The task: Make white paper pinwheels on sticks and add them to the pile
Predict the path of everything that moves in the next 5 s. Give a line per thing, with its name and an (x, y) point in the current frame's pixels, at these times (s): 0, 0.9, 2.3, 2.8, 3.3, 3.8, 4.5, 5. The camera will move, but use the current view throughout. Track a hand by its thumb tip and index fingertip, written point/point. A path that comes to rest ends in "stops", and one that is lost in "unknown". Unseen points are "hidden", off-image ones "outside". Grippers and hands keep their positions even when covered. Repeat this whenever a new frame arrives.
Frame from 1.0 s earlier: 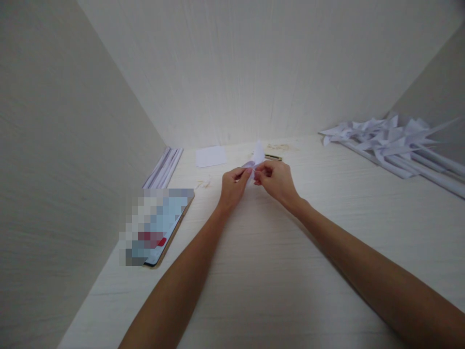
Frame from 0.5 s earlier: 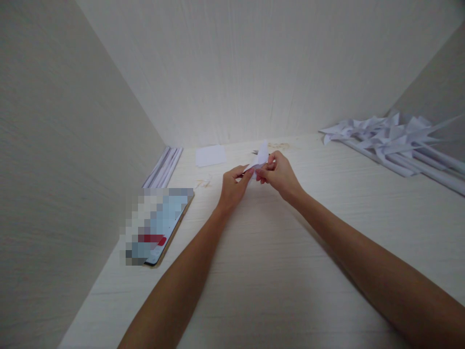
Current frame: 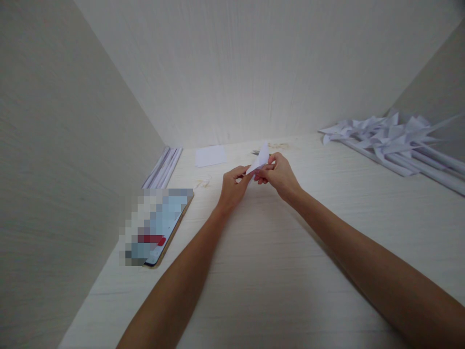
white paper pinwheel head: (259, 163) (260, 171) (260, 171) (269, 166) (270, 162) (271, 161) (282, 156) (268, 172)
rolled white paper stick: hidden hidden hidden hidden hidden hidden (263, 217) (233, 230)
left hand: (256, 171)/(259, 179) (253, 169)/(250, 184) (235, 163)/(245, 168) (236, 167)/(238, 169) (174, 167)/(173, 166) (173, 167)/(172, 166) (271, 205)/(272, 209) (246, 179)/(251, 176)
right hand: (256, 173)/(269, 161) (251, 175)/(253, 174) (257, 172)/(258, 170) (263, 167)/(262, 164) (266, 164)/(264, 160) (266, 163)/(263, 157) (278, 156)/(276, 154) (268, 169)/(263, 172)

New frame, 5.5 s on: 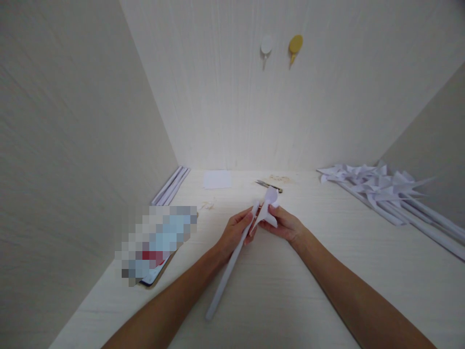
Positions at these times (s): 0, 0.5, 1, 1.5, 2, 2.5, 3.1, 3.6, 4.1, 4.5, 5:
white paper pinwheel head: (267, 208) (261, 202) (259, 205) (258, 207) (255, 204) (226, 188) (256, 200) (256, 202) (265, 199) (263, 202) (257, 204)
rolled white paper stick: (232, 261) (234, 261) (236, 260) (242, 265) (243, 264) (242, 239) (243, 259) (242, 262) (240, 260) (240, 260) (236, 264)
left hand: (255, 212)/(264, 211) (255, 211)/(258, 222) (258, 214)/(256, 227) (261, 217)/(261, 225) (256, 213)/(256, 215) (230, 198)/(233, 196) (251, 211)/(254, 214) (254, 212)/(254, 217) (254, 212)/(254, 218) (255, 212)/(256, 217) (256, 215)/(257, 217)

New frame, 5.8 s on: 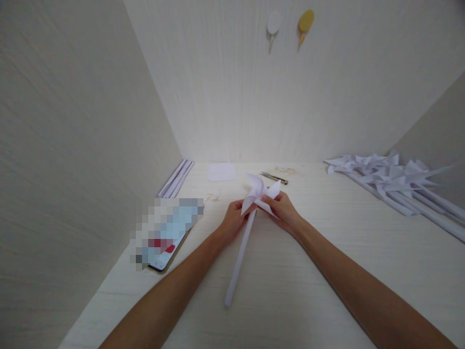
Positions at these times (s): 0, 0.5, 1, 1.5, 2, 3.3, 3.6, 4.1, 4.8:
white paper pinwheel head: (259, 196) (263, 193) (265, 193) (248, 184) (232, 175) (355, 178) stops
rolled white paper stick: (241, 251) (251, 246) (253, 242) (256, 233) (256, 220) hidden (403, 218) stops
left hand: (261, 205)/(255, 212) (266, 214)/(263, 214) (267, 211)/(268, 211) (256, 200)/(255, 199) (249, 195)/(245, 191) (257, 204)/(252, 194) (256, 203)/(255, 204) (264, 219)/(266, 223) (231, 177)/(229, 180)
right hand: (259, 198)/(259, 194) (262, 194)/(266, 198) (263, 190)/(267, 194) (281, 179)/(273, 191) (254, 223)/(265, 223) (395, 205)/(398, 207) (314, 214)/(314, 219) (267, 204)/(269, 206) (266, 204)/(270, 206)

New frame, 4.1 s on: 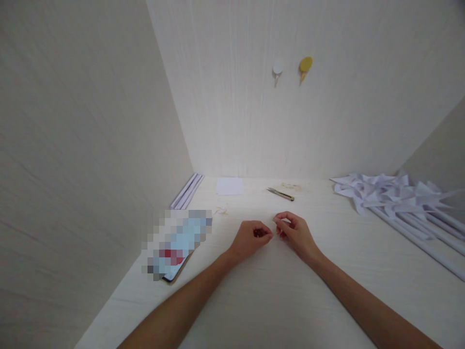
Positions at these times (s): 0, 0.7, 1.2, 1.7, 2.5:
left hand: (271, 235)/(272, 239) (239, 192)/(236, 195) (235, 192)/(232, 195) unknown

